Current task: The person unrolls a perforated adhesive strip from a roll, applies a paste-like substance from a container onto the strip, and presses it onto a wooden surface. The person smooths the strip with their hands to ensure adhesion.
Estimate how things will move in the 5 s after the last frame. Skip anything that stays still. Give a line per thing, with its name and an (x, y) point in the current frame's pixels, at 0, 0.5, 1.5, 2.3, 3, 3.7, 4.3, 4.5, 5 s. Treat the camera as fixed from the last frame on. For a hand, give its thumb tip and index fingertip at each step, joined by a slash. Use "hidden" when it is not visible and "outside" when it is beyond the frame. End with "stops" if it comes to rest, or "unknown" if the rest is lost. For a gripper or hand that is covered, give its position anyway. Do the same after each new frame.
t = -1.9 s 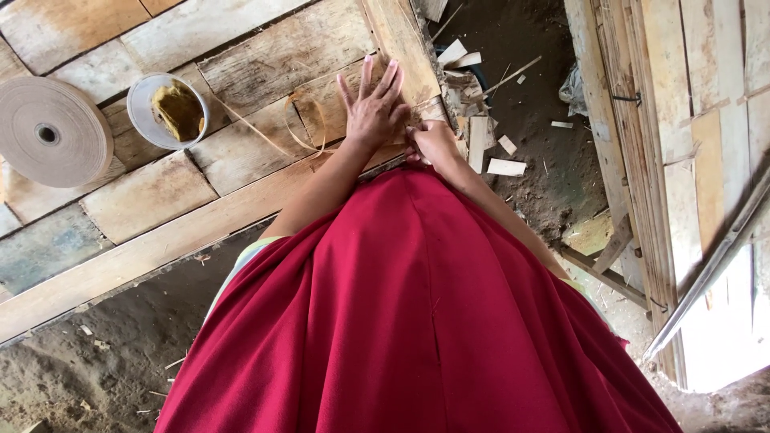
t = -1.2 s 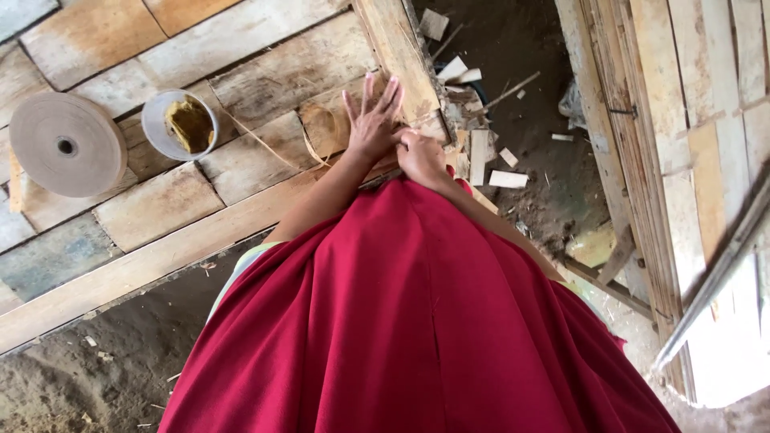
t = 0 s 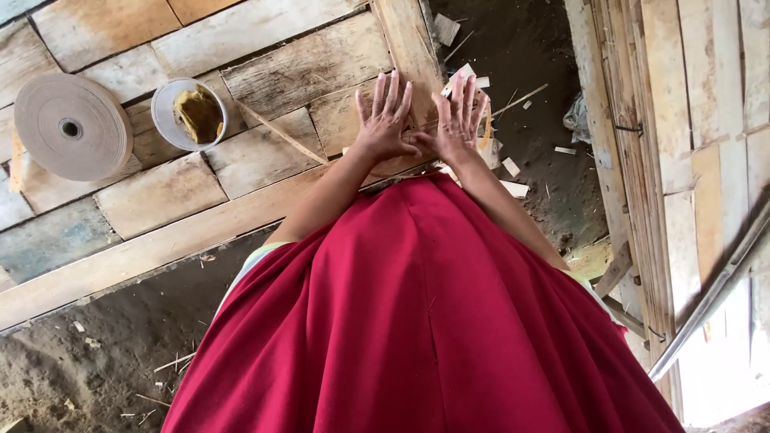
perforated tan paper tape strip: (322, 160) (325, 167) (180, 117) (179, 135) (142, 170) (136, 156) (216, 64) (234, 45) (230, 4)
left hand: (420, 156)/(410, 85) (444, 128)/(425, 56) (142, 164)/(163, 180) (139, 150)/(153, 164) outside (139, 96)/(170, 79) outside outside outside
right hand: (404, 140)/(434, 87) (472, 92)/(470, 85) (315, 42)/(275, 5) (221, 149)/(186, 119) (225, 144)/(200, 123) (17, 1)/(26, 10) outside/(173, 8) outside outside

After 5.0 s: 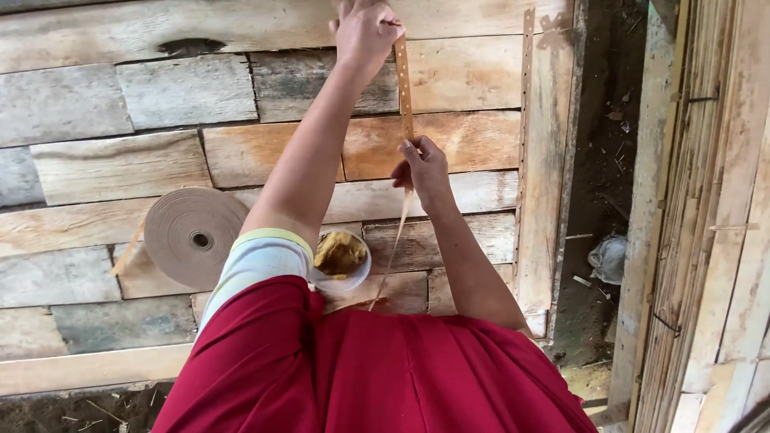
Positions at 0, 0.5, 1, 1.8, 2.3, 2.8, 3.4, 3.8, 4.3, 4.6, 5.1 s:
perforated tan paper tape strip: (409, 186) (400, 187) (401, 187) (402, 190) (402, 192) (400, 194) (399, 159) (425, 182) (421, 208) (433, 203) (435, 192)
left hand: (397, 27)/(396, 30) (387, 29)/(390, 19) (401, 52)/(405, 30) (402, 64)/(402, 31) (408, 99)/(404, 31) (411, 107)/(414, 70) (409, 127)/(415, 70) (415, 129)/(397, 46) (416, 125)/(390, 45) (412, 124)/(392, 46) (414, 124)/(402, 48)
right hand: (404, 143)/(401, 151) (396, 136)/(393, 147) (397, 139)/(394, 147) (398, 136)/(391, 149) (397, 134)/(391, 153) (398, 135)/(390, 148) (392, 134)/(384, 140) (434, 77)/(479, 51) (397, 48)/(450, 13) (398, 47)/(450, 10) (402, 7)/outside

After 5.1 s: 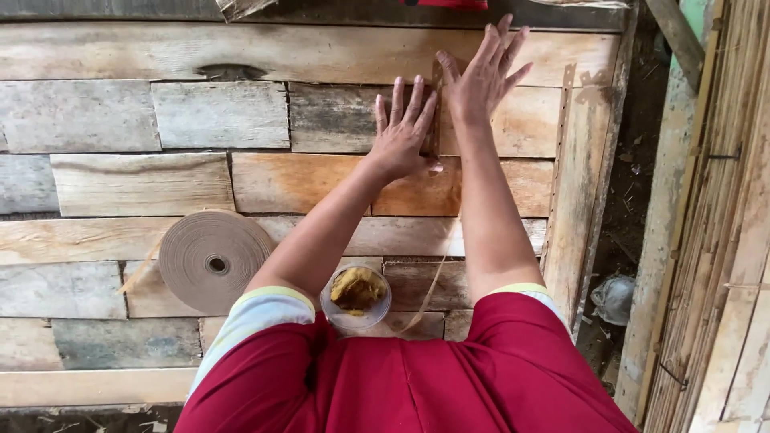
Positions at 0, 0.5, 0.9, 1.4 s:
perforated tan paper tape strip: (452, 231) (462, 239) (470, 279) (514, 180)
right hand: (436, 49)/(495, 23) (430, 62)/(501, 26) (429, 117)/(487, 64) (419, 168)/(481, 114)

